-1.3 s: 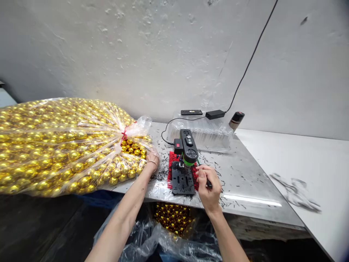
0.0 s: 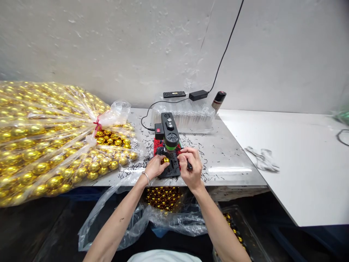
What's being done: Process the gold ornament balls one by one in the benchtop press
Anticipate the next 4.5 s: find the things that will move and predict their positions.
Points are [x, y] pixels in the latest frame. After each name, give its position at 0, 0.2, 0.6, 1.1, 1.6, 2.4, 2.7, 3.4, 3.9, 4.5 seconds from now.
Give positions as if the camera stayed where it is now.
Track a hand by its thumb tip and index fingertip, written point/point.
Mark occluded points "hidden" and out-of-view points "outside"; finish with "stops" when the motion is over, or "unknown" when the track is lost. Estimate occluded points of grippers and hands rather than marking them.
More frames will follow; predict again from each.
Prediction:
black press lever handle: [188, 165] [188, 166] [184, 172] [182, 173] [189, 164] [188, 167] [188, 167] [187, 170] [189, 164] [188, 166]
gold ornament ball: [166, 160] [168, 160] [170, 160] [169, 161] [167, 201] hidden hidden hidden hidden hidden
gold ornament ball: hidden hidden hidden hidden [157, 216] [165, 160] [168, 161] [169, 160] [158, 169] hidden
left hand: [168, 162]/[167, 158] [171, 161]/[168, 160] [171, 163]/[168, 158] [171, 163]/[168, 158] [164, 189]/[166, 206] [167, 161]/[165, 155] [170, 163]/[169, 156] [171, 163]/[168, 157] [162, 171]/[158, 162] [128, 148]/[131, 144]
right hand: [182, 157]/[178, 160] [182, 158]/[178, 162] [180, 166]/[176, 171] [179, 167]/[175, 171] [182, 152]/[178, 161] [182, 156]/[179, 165] [182, 158]/[177, 165] [182, 161]/[178, 168] [183, 153]/[182, 165] [182, 155]/[180, 164]

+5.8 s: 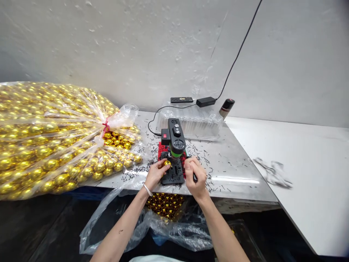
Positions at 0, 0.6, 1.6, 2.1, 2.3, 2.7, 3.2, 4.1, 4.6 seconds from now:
black press lever handle: [194, 176] [192, 178] [196, 168] [194, 174] [194, 174] [194, 175] [191, 179] [197, 171] [194, 175]
gold ornament ball: [167, 164] [173, 167] [171, 180] hidden hidden hidden hidden hidden hidden
gold ornament ball: hidden hidden hidden [162, 199] [163, 169] [170, 164] [173, 166] [173, 191] hidden
left hand: [170, 164]/[168, 159] [175, 168]/[173, 162] [176, 183]/[174, 182] [165, 202]/[165, 193] [166, 167]/[166, 164] [172, 166]/[169, 160] [175, 169]/[172, 162] [177, 197]/[175, 183] [133, 145]/[130, 143]
right hand: [188, 165]/[184, 173] [187, 169]/[183, 176] [189, 155]/[188, 168] [188, 162]/[185, 172] [188, 163]/[185, 172] [188, 165]/[184, 173] [186, 171]/[183, 177] [189, 159]/[187, 171] [188, 164]/[184, 173]

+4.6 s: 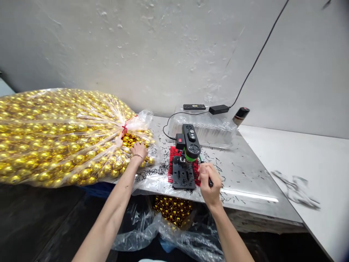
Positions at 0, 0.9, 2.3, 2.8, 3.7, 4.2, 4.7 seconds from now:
black press lever handle: [209, 181] [209, 181] [209, 183] [208, 184] [204, 186] [210, 179] [210, 181]
left hand: [147, 148]/[144, 145] [152, 144]/[150, 140] [183, 173]/[182, 167] [186, 174]/[183, 168] [187, 174]/[184, 168] [182, 209]/[176, 218] [178, 206]/[177, 196]
right hand: [203, 169]/[199, 178] [203, 171]/[199, 177] [202, 171]/[199, 179] [202, 173]/[198, 180] [200, 177]/[196, 183] [204, 167]/[201, 178] [205, 168]/[200, 178]

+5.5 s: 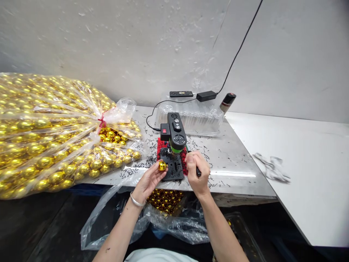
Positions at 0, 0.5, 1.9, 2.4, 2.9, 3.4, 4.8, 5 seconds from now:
gold ornament ball: [162, 167] [169, 164] [170, 164] hidden hidden hidden hidden hidden
left hand: [159, 165]/[162, 161] [172, 166]/[171, 160] [173, 166]/[171, 160] [149, 170]/[154, 167] unknown

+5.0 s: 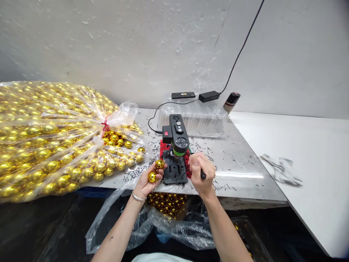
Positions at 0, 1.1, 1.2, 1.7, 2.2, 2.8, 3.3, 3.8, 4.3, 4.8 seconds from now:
black press lever handle: [201, 172] [199, 164] stops
gold ornament ball: [160, 164] [165, 178] [166, 180] [162, 181] [169, 188] [193, 223] hidden hidden hidden hidden
gold ornament ball: [152, 178] [155, 193] [155, 197] [157, 198] [165, 206] [184, 241] [173, 215] [162, 170] [172, 166] [172, 167]
left hand: [156, 164]/[162, 161] [162, 174]/[169, 171] [163, 177]/[168, 169] [161, 175]/[169, 172] [165, 183]/[168, 179] [195, 214]/[200, 218] [176, 212]/[179, 203] [166, 170]/[165, 164] [176, 168]/[174, 162] [175, 170]/[174, 164]
right hand: [194, 160]/[191, 171] [171, 177]/[170, 170] [166, 181]/[166, 172] [161, 185]/[161, 175] [169, 190]/[166, 180] [194, 227]/[191, 215] [250, 235]/[253, 242] [241, 193]/[246, 185] [225, 187]/[226, 178] [193, 175]/[199, 158]

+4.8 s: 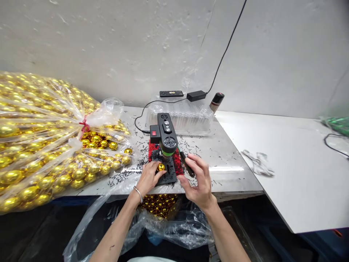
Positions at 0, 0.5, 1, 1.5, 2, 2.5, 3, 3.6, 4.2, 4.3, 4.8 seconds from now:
black press lever handle: [188, 165] [190, 172] [182, 181] [181, 183] [189, 170] [189, 173] [189, 173] [189, 174] [189, 174] [188, 174] [185, 181]
gold ornament ball: [161, 167] [164, 165] [165, 165] [165, 166] [157, 214] hidden hidden hidden hidden hidden hidden
gold ornament ball: [129, 151] [129, 151] [129, 151] [129, 151] [129, 151] [127, 146] [143, 165] [158, 164] [163, 165] stops
left hand: [164, 170]/[163, 164] [167, 168]/[165, 161] [167, 168]/[165, 162] [168, 167]/[166, 161] [151, 175]/[148, 165] [134, 149]/[129, 148] [140, 161]/[145, 156] [161, 167]/[159, 160] [166, 167]/[164, 161] stops
right hand: [181, 175]/[187, 158] [181, 167]/[175, 167] [179, 176]/[175, 180] [177, 175]/[173, 180] [182, 158]/[181, 171] [181, 160]/[180, 174] [181, 161]/[179, 173] [180, 162]/[178, 173] [181, 162]/[178, 173] [181, 162]/[178, 174] [178, 171]/[175, 178]

